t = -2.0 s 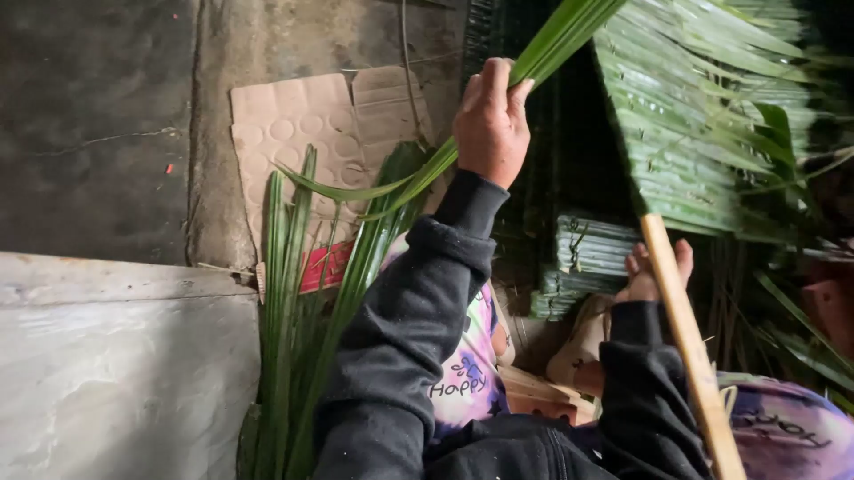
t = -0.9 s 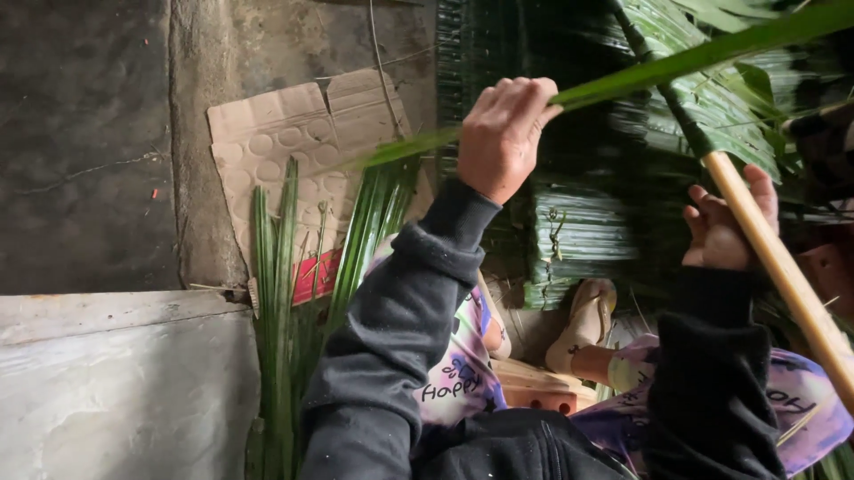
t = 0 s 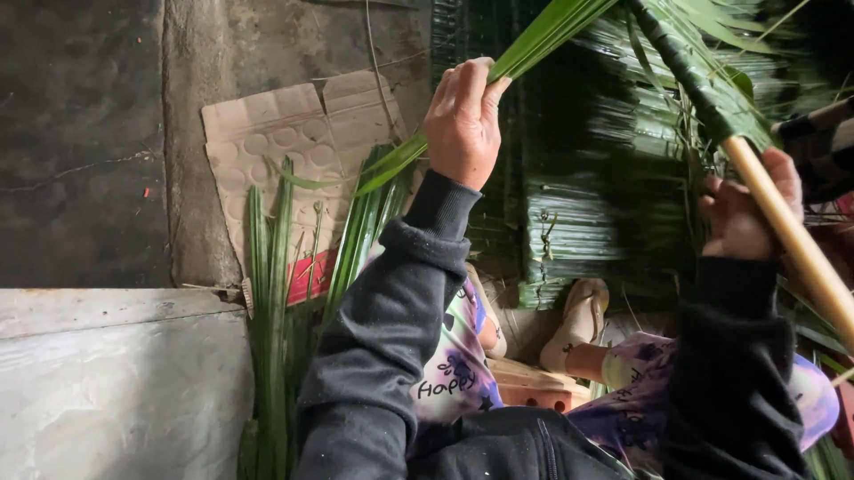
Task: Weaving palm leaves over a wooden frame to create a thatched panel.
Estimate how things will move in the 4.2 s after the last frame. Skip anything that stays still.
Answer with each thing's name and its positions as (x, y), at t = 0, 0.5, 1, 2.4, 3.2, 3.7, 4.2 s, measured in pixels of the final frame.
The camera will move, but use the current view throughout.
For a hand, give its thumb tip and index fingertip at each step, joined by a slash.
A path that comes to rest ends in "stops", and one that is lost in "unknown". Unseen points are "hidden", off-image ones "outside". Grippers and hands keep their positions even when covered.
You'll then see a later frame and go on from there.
long green palm leaf: (540, 40) (537, 42) (553, 43) outside (759, 50) (661, 239) (614, 248)
thatched palm panel on wooden slat: (707, 73) (688, 85) (691, 83) (675, 25) (694, 46) outside (671, 56)
left hand: (503, 80)/(495, 68) (506, 77)/(497, 65) (509, 83)/(501, 73) (544, 89)/(532, 81) (580, 131)/(573, 117) (594, 223)/(616, 206) (555, 246)/(563, 226)
right hand: (730, 185)/(770, 151) (717, 190)/(733, 172) (714, 185)/(733, 173) (635, 234)/(650, 230) (567, 268)/(571, 254) (605, 287)/(615, 280) (560, 294)/(571, 284)

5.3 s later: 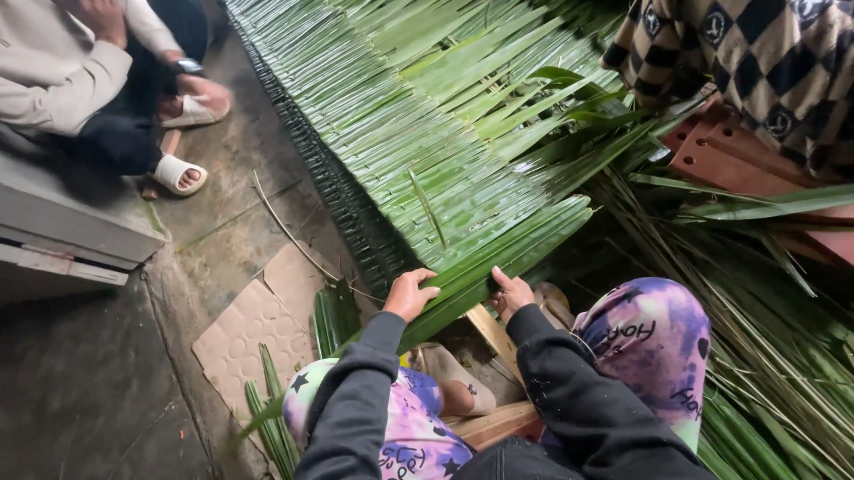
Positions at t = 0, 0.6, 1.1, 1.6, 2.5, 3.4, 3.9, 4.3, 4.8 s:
long green palm leaf: (460, 283) (457, 293) (454, 305) (456, 306) (457, 298) (443, 304) (441, 308) (435, 312) (434, 304)
left hand: (439, 293)/(436, 278) (438, 298)/(437, 284) (446, 303)/(443, 288) (442, 306)/(439, 292) (435, 305)/(434, 290) (428, 307)/(428, 297) (429, 308)/(428, 298) (425, 310)/(423, 300) (426, 304)/(421, 298)
right hand: (493, 269)/(500, 276) (485, 269)/(499, 280) (494, 275)/(507, 282) (494, 277)/(504, 285) (483, 278)/(497, 288) (474, 279)/(486, 279) (466, 284)/(479, 287) (463, 288)/(476, 290) (453, 287)/(462, 288)

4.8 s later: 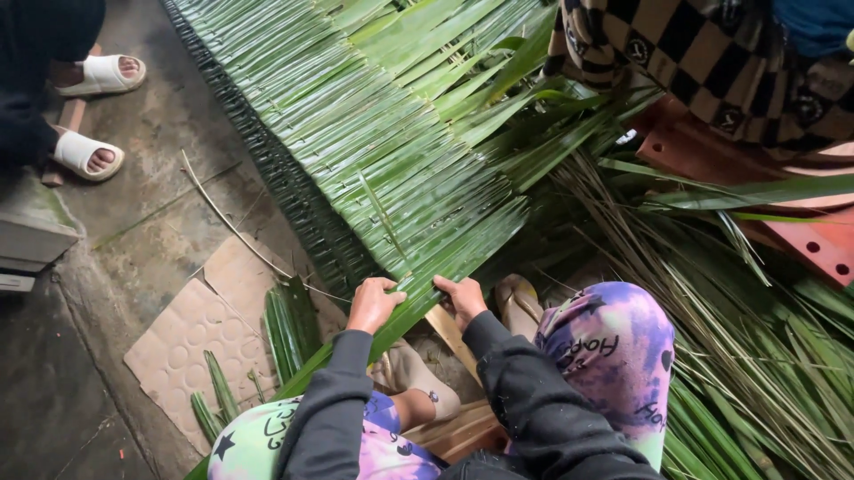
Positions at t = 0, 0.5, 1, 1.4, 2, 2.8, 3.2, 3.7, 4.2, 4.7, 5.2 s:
long green palm leaf: (414, 296) (413, 296) (414, 295) (414, 295) (414, 296) (415, 293) (421, 290) (455, 267) (466, 255) (476, 240) (488, 240)
left hand: (405, 299)/(399, 291) (403, 296)/(397, 292) (405, 296)/(399, 290) (403, 295)/(398, 290) (404, 295)/(397, 291) (403, 294)/(398, 291) (409, 293)/(379, 286) (416, 281)/(405, 288) (422, 273)/(412, 277) (424, 273)/(415, 276) (428, 275)/(418, 276)
right hand: (432, 278)/(442, 277) (433, 275)/(443, 280) (435, 276)/(445, 281) (434, 273)/(444, 279) (434, 275)/(442, 280) (434, 273)/(442, 278) (437, 272)/(447, 277) (440, 276)/(452, 280) (439, 276)/(455, 286) (454, 251)/(474, 249) (464, 237)/(475, 246)

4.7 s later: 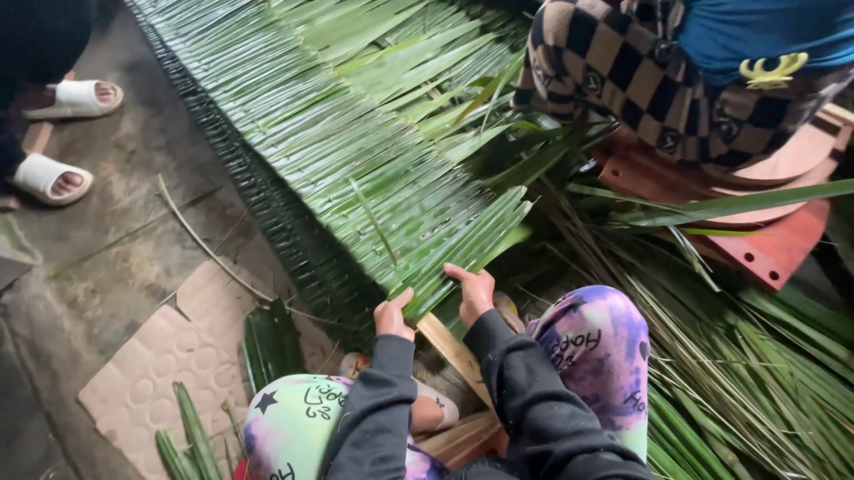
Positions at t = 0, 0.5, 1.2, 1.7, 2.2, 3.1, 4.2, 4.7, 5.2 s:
long green palm leaf: (460, 253) (472, 253) (494, 247) (522, 269) (520, 276) (494, 238) stops
left hand: (411, 287)/(401, 291) (415, 289)/(403, 291) (416, 288)/(404, 288) (400, 292)/(408, 294) (402, 294)/(412, 301) (391, 290)/(404, 296) (406, 275)/(397, 282) (409, 268)/(395, 279) (403, 273)/(395, 279)
right hand: (441, 263)/(459, 262) (451, 249)/(459, 259) (464, 244)/(479, 255) (485, 255)/(497, 272) (487, 261)/(503, 279) (466, 240)/(477, 250) (463, 235)/(476, 247) (419, 250)/(437, 265) (415, 262)/(430, 277)

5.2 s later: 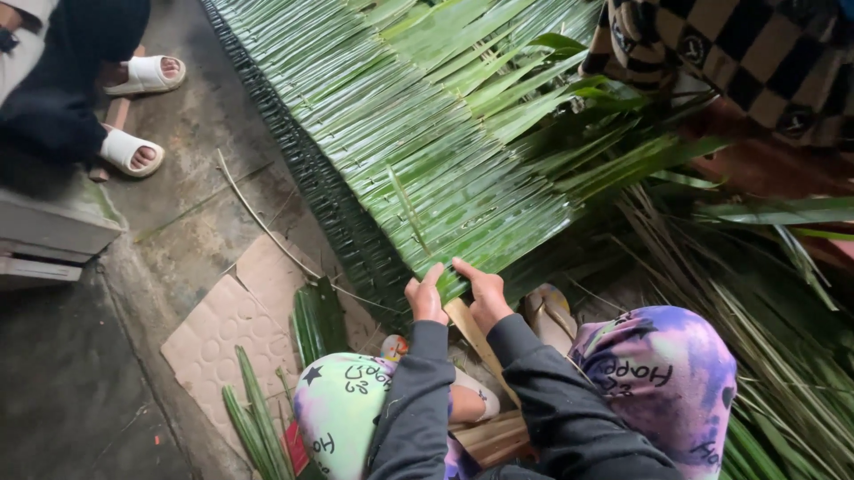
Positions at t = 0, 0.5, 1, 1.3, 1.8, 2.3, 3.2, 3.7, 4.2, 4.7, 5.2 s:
long green palm leaf: (540, 227) (538, 226) (540, 225) (531, 227) (530, 223) (526, 226) (524, 226) (527, 229) (523, 223) (525, 225) (531, 223)
thin green stitching strip: (408, 211) (413, 212) (369, 196) (399, 227) (410, 248) (441, 264) (457, 276) (443, 260) (445, 260) stops
left hand: (440, 262)/(432, 267) (434, 227)/(422, 218) (400, 184)/(402, 196) (415, 247)/(410, 246) (437, 251)/(433, 250) (440, 254)/(436, 252) (446, 261)/(434, 261) (434, 269)/(435, 265) (441, 293)/(436, 278) (451, 283)/(457, 282) (450, 278)/(456, 275)
right hand: (450, 255)/(467, 269) (455, 258)/(471, 267) (454, 255)/(468, 265) (453, 255)/(469, 264) (447, 251)/(465, 262) (447, 251)/(458, 262) (450, 254)/(465, 262) (449, 251)/(470, 262) (451, 244)/(474, 255) (453, 247)/(478, 257) (458, 247)/(483, 260)

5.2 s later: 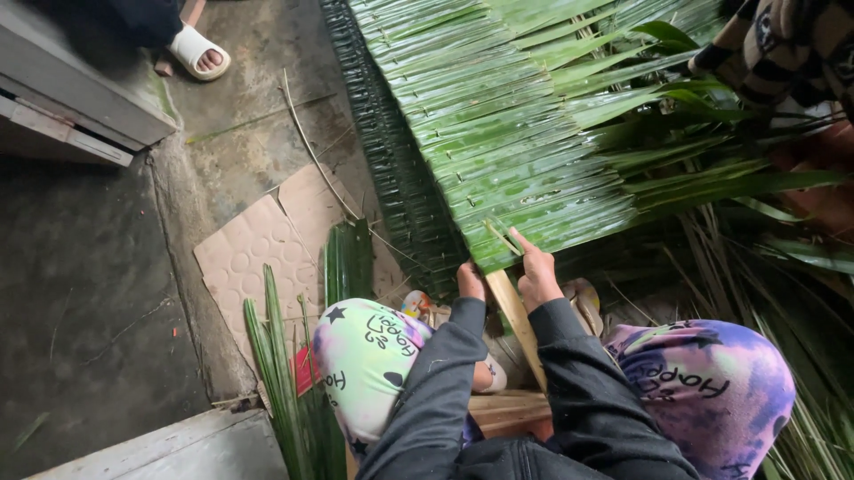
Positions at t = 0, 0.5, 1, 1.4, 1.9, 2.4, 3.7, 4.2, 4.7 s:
thin green stitching strip: (502, 237) (503, 238) (501, 237) (503, 237) (505, 232) (511, 232) hidden (498, 218) (532, 285)
left hand: (486, 256)/(492, 255) (486, 246)/(490, 244) (477, 248)/(487, 244) (479, 246)/(487, 243) (487, 253)/(496, 252) (487, 251)/(496, 249) (489, 230)/(493, 243) (513, 222)/(527, 229) (598, 332)/(599, 338)
right hand: (508, 227)/(526, 246) (512, 231)/(530, 248) (513, 230)/(528, 245) (512, 228)/(527, 246) (513, 227)/(529, 240) (518, 228)/(535, 239) (506, 218)/(524, 227) (512, 216)/(521, 231) (525, 221)/(526, 227)

